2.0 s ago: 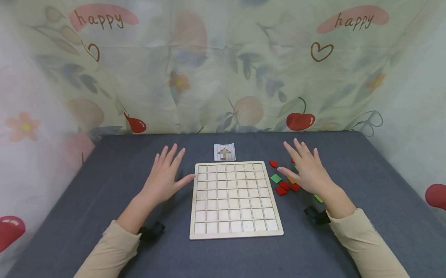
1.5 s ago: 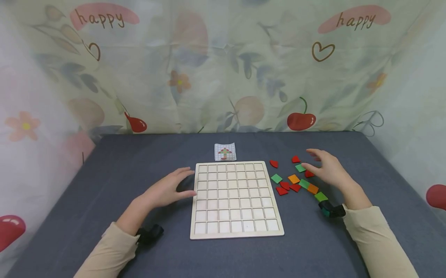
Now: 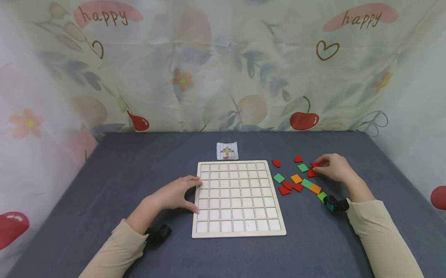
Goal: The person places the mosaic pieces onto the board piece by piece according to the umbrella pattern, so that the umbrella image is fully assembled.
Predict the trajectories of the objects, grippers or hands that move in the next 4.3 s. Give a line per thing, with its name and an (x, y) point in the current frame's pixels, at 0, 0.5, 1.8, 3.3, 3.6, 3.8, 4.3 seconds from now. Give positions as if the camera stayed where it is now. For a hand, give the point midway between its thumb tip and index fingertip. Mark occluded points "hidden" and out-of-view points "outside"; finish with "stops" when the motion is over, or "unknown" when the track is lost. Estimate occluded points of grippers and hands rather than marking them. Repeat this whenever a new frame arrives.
red triangle tile: (314, 164) (292, 164) (243, 173) (234, 175) stops
right hand: (310, 166) (289, 167) (244, 171) (234, 173) (234, 173) (235, 171) (264, 158)

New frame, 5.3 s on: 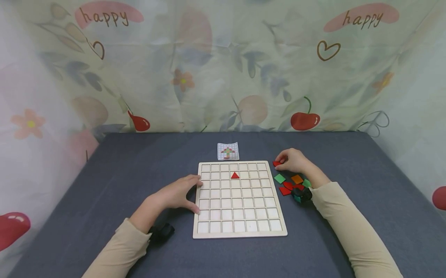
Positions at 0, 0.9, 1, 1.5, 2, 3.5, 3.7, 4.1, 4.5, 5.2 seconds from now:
red quarter-circle tile: (277, 163) (273, 161) (271, 161) (265, 164) (261, 168) (245, 183) stops
right hand: (274, 165) (270, 162) (268, 162) (263, 164) (258, 166) (244, 180) (244, 181) (250, 175) (274, 163) (295, 157)

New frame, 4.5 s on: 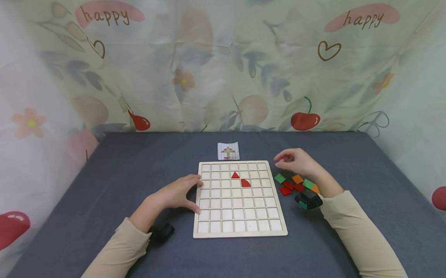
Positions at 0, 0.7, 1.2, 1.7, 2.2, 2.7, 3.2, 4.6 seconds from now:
red quarter-circle tile: (299, 159) (299, 159) (299, 159) (299, 158) (292, 156) (283, 163) (275, 168) (258, 186)
right hand: (274, 162) (295, 156) (294, 158) (295, 159) (286, 158) (277, 165) (270, 170) (256, 188)

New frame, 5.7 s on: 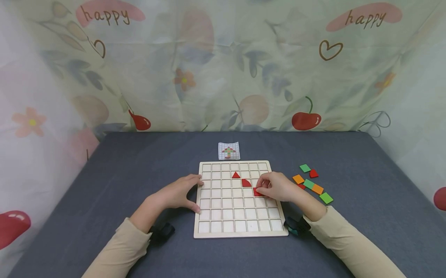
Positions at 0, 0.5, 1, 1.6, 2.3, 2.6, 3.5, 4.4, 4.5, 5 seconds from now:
green square tile: (281, 179) (281, 179) (281, 179) (281, 176) (271, 177) (266, 181) (247, 182) (236, 182) stops
right hand: (256, 189) (269, 177) (280, 175) (279, 176) (270, 178) (266, 181) (248, 183) (237, 182) stops

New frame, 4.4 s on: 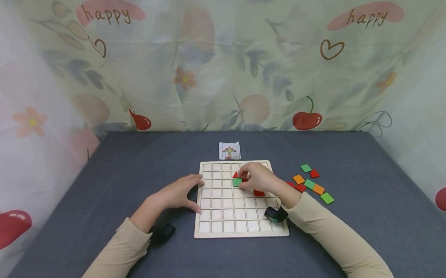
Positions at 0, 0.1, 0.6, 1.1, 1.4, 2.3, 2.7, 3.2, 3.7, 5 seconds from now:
green square tile: (306, 168) (306, 168) (306, 168) hidden hidden (305, 167) (305, 168) (297, 166) (282, 169) (258, 183)
right hand: (238, 182) (238, 182) (239, 181) (268, 168) (281, 166) (302, 167) (303, 169) (295, 167) (281, 170) (258, 184)

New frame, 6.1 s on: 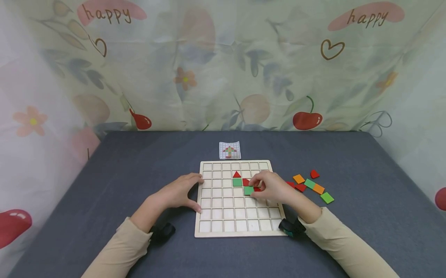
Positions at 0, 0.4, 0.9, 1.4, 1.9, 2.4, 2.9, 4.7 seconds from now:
orange square tile: (299, 179) (299, 179) (299, 179) (299, 179) (298, 178) (297, 176) (288, 172) (253, 185)
right hand: (250, 190) (249, 190) (259, 181) (287, 171) (292, 177) (293, 176) (284, 171) (251, 185)

